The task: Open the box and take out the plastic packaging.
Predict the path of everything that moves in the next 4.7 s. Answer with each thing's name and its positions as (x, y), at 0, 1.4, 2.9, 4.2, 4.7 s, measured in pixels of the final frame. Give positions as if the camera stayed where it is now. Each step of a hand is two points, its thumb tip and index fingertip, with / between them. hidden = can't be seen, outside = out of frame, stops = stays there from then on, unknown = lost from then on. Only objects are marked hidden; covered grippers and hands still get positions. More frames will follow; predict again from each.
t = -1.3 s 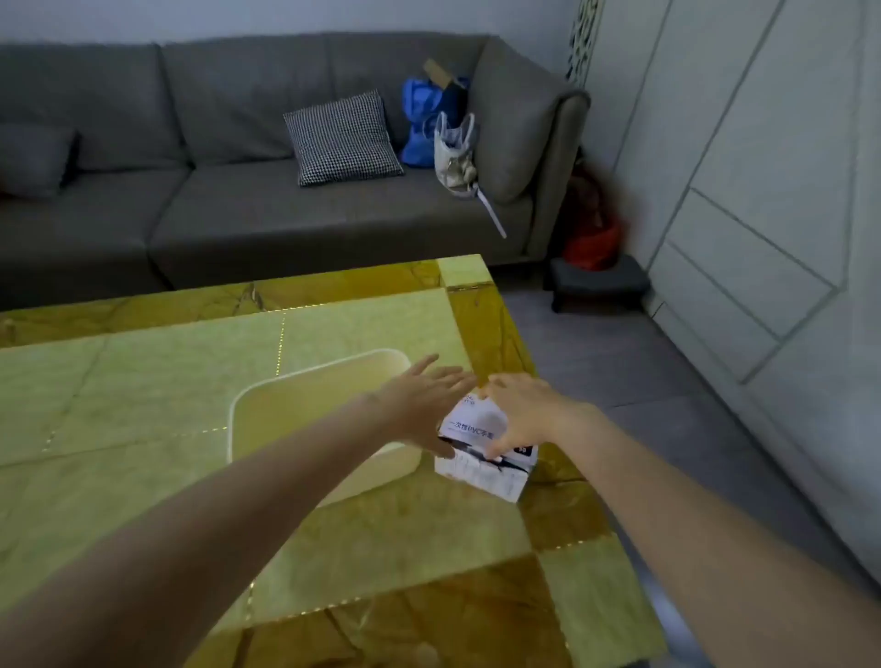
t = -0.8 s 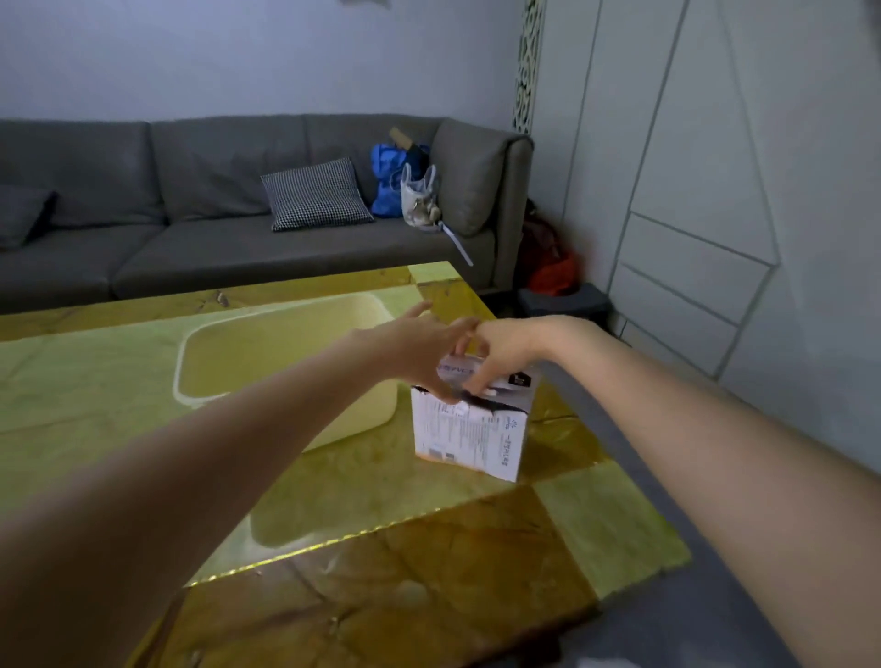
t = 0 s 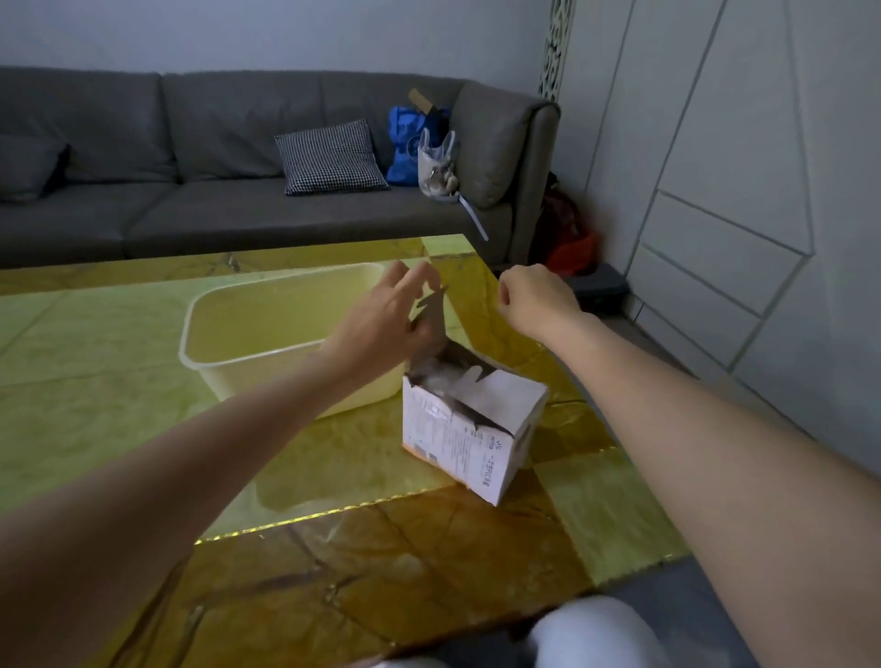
white cardboard box: (471, 426) (508, 399) (502, 371) stops
cream plastic container: (292, 342) (292, 342) (292, 342) (298, 344) (329, 373)
clear plastic glove: hidden hidden (509, 227) (436, 353) (436, 318)
left hand: (433, 315)/(437, 285) (489, 370)/(490, 357) (474, 291)/(463, 256) (364, 330)/(350, 319) (419, 356)/(396, 321)
right hand: (502, 298)/(505, 300) (614, 357)/(599, 324) (549, 147)/(532, 167) (476, 335)/(472, 340) (477, 232)/(467, 244)

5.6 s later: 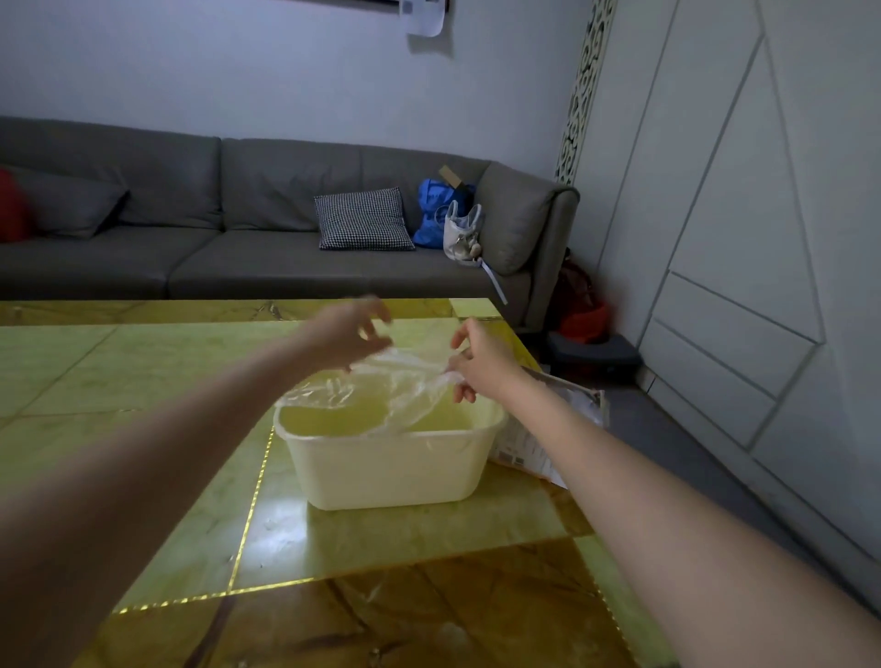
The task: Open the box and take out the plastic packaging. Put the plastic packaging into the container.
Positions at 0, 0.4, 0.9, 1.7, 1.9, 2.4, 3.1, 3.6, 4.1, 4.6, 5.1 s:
clear plastic glove: (385, 388) (423, 425) hidden hidden hidden hidden hidden hidden hidden hidden hidden
clear plastic glove: hidden hidden hidden (550, 401) (561, 405) (567, 402) (588, 376) (585, 390) (556, 374) (533, 309) (531, 320)
left hand: (388, 341)/(385, 317) (391, 432)/(397, 413) (387, 431)/(389, 426) (527, 405)/(537, 387) (524, 408)/(534, 398) (536, 427)/(549, 401) (536, 427)/(554, 423) (561, 361)/(563, 338) (525, 323)/(522, 330) (528, 203)/(527, 224) (559, 229)/(532, 235)
right hand: (458, 354)/(452, 349) (458, 391)/(435, 363) (437, 436)/(438, 437) (540, 365)/(542, 376) (535, 377)/(548, 384) (571, 355)/(570, 369) (579, 335)/(580, 327) (560, 356)/(561, 344) (585, 384)/(563, 377) (577, 396)/(558, 398) (544, 261)/(542, 261)

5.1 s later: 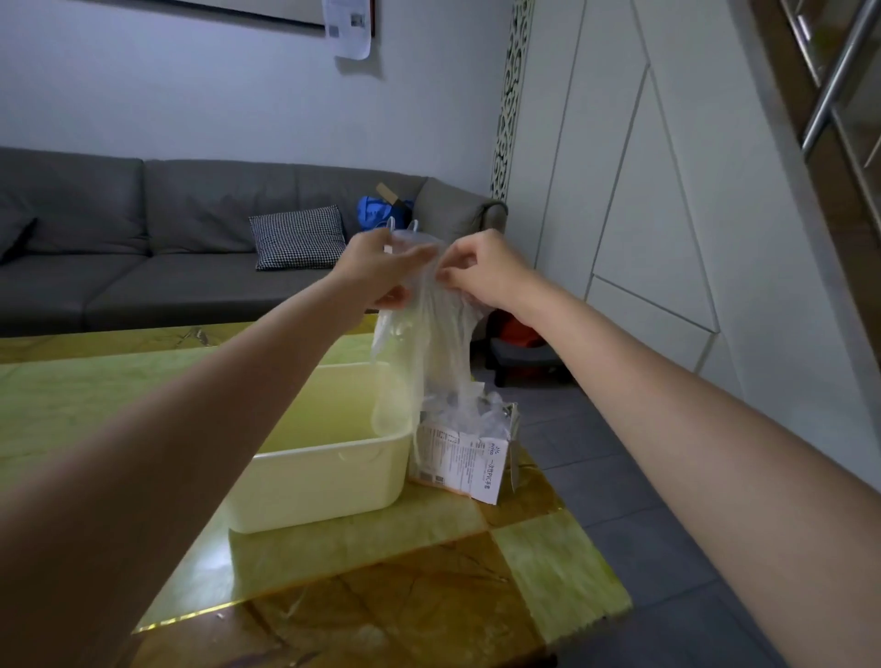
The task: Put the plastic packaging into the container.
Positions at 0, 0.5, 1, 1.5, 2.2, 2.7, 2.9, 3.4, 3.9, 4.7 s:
clear plastic glove: (427, 331) (423, 339) (426, 346) (338, 339) (331, 354) (318, 369) (308, 416) (337, 437) hidden hidden
left hand: (440, 247)/(423, 253) (405, 297)/(401, 309) (354, 278)/(348, 287) (335, 325)/(330, 335) (334, 306)/(317, 327) (299, 373)/(282, 354) (272, 395)/(279, 338) (290, 462)/(293, 450) (297, 456)/(306, 458) (457, 405)/(476, 393)
right hand: (433, 276)/(433, 276) (414, 266)/(416, 263) (471, 260)/(468, 242) (370, 239)/(367, 232) (348, 293)/(370, 306) (389, 313)/(382, 292) (382, 349)/(347, 331) (373, 413)/(366, 407) (361, 435)/(363, 442) (469, 341)/(460, 344)

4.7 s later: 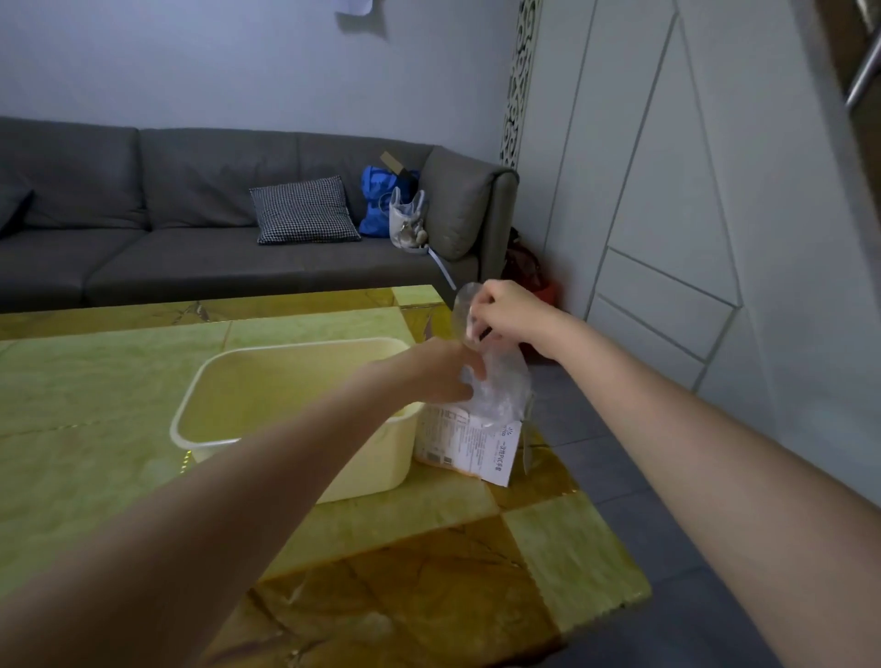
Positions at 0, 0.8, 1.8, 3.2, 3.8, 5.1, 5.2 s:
clear plastic glove: (493, 355) (445, 278) (389, 302) (321, 429) hidden hidden hidden
left hand: (466, 384)/(487, 371) (438, 266)/(439, 279) (388, 330)/(387, 337) (304, 411)/(307, 414) (448, 388)/(460, 385) (469, 406)/(470, 408) (471, 403)/(467, 408)
right hand: (479, 314)/(470, 318) (454, 248)/(458, 273) (420, 178)/(415, 196) (354, 403)/(352, 407) (481, 407)/(495, 404) (470, 357)/(486, 350) (476, 339)/(489, 331)

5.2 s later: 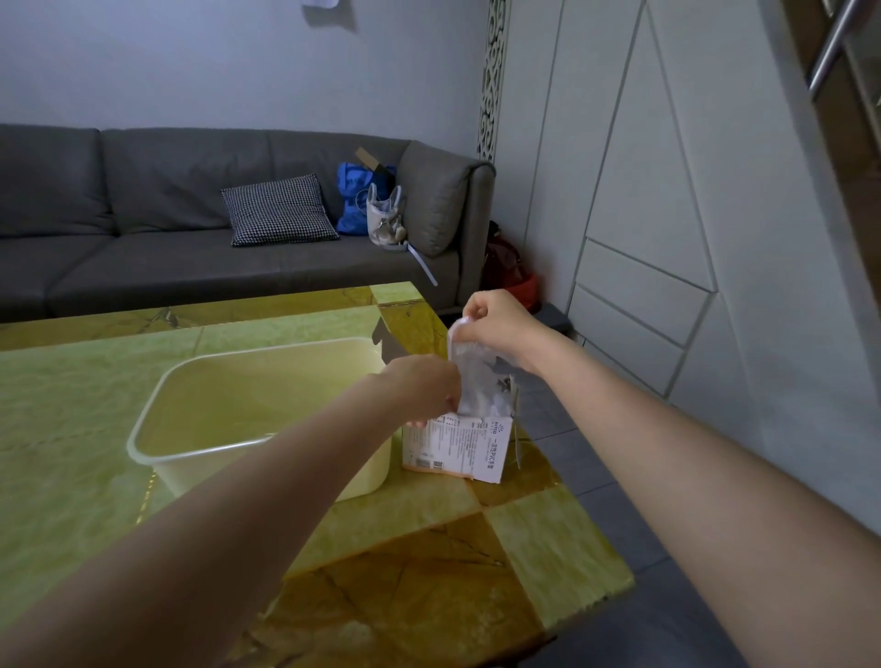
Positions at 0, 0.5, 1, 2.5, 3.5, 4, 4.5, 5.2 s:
clear plastic glove: (476, 369) (458, 313) (411, 311) (363, 299) (268, 420) (257, 424) stops
left hand: (449, 401)/(446, 405) (468, 313)/(432, 285) (372, 312)/(378, 327) (383, 318)/(387, 336) (268, 449)/(280, 420) (281, 404)/(287, 394) (410, 337)/(429, 333) (430, 389)/(428, 384)
right hand: (451, 335)/(463, 326) (447, 279)/(463, 299) (462, 288)/(489, 313) (410, 211)/(408, 224) (361, 399)/(354, 408) (326, 390)/(323, 400) (441, 374)/(447, 384) (448, 402)/(458, 393)

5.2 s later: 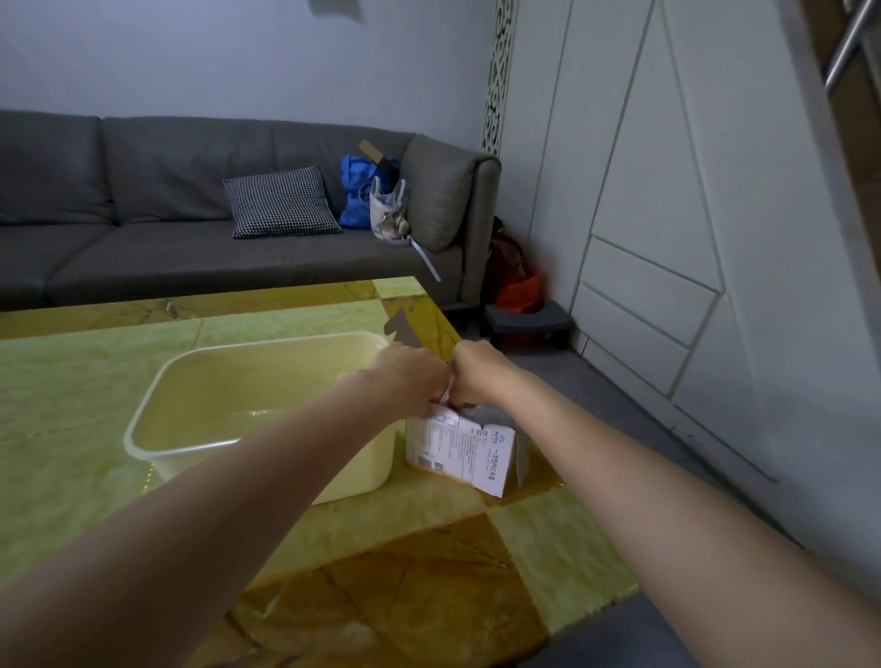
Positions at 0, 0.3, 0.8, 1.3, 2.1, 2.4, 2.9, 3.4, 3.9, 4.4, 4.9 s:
clear plastic glove: hidden (472, 394) (471, 369) (462, 298) (375, 340) (351, 306) (250, 292) (229, 390) (243, 416) (214, 425) (214, 425)
left hand: (435, 386)/(433, 380) (429, 375)/(433, 365) (444, 407)/(444, 391) (455, 309)/(445, 292) (389, 258)/(386, 273) (315, 264)/(311, 274) (362, 297)/(363, 303) (242, 361)/(229, 332) (284, 394)/(289, 376) (364, 330)/(374, 333) (428, 398)/(452, 392)
right hand: (453, 399)/(464, 391) (460, 383)/(466, 374) (450, 327)/(449, 314) (458, 233)/(453, 215) (388, 271)/(402, 236) (443, 223)/(443, 240) (397, 222)/(376, 220) (340, 383)/(336, 372) (350, 422)/(354, 402) (440, 338)/(436, 345) (447, 395)/(454, 398)

